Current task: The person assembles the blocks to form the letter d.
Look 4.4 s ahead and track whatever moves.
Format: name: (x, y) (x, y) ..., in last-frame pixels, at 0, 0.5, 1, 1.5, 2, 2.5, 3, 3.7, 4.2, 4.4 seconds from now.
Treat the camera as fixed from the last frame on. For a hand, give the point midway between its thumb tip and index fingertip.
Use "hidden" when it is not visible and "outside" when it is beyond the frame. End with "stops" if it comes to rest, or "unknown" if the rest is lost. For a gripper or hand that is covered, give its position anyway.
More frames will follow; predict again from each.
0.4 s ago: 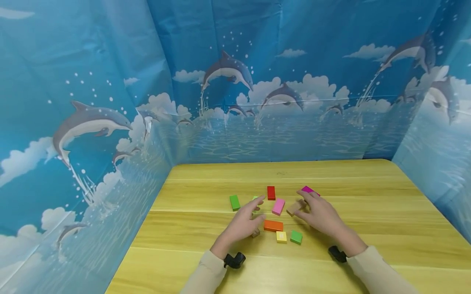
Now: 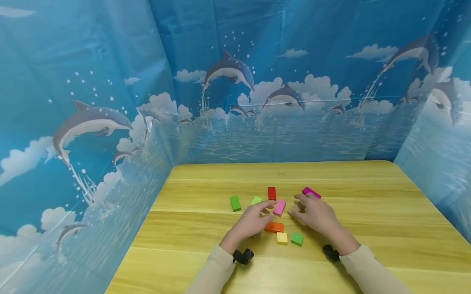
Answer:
long plain wooden block: (295, 209) (296, 209) (294, 215) (294, 222) (293, 231) stops
small green square block: (297, 238) (297, 238) (297, 238) (297, 243) (297, 252) (297, 257) stops
left hand: (288, 208) (294, 208) (293, 215) (301, 233) (304, 243) stops
right hand: (303, 205) (301, 208) (300, 211) (299, 220) (298, 226) (298, 231) (299, 233) (301, 232) (308, 216) (307, 208)

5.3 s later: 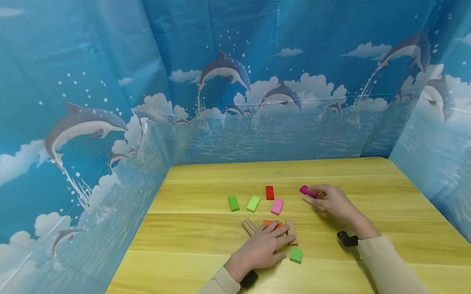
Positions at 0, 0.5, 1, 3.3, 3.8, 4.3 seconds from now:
long plain wooden block: hidden (312, 202) (312, 202) hidden (296, 204) (288, 207)

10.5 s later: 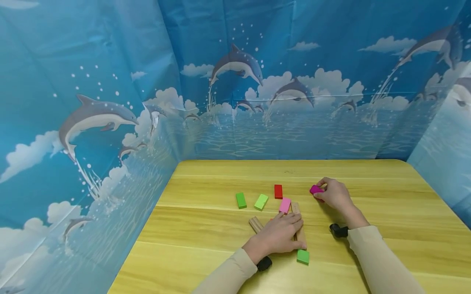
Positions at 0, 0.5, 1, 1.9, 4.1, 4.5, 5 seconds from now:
magenta block: (316, 192) (318, 191) (319, 190) (302, 192) hidden (294, 201) (294, 201)
right hand: (327, 190) (326, 188) (327, 186) (312, 189) unknown

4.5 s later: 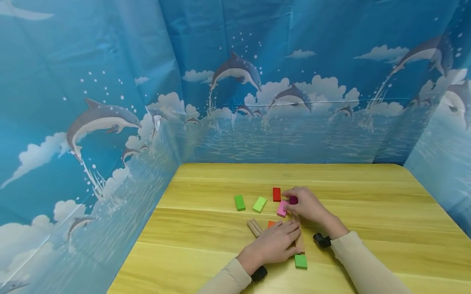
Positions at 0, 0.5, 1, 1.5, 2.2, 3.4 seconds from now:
pink block: (283, 209) (282, 208) (282, 208) (283, 207) (283, 207) (286, 199)

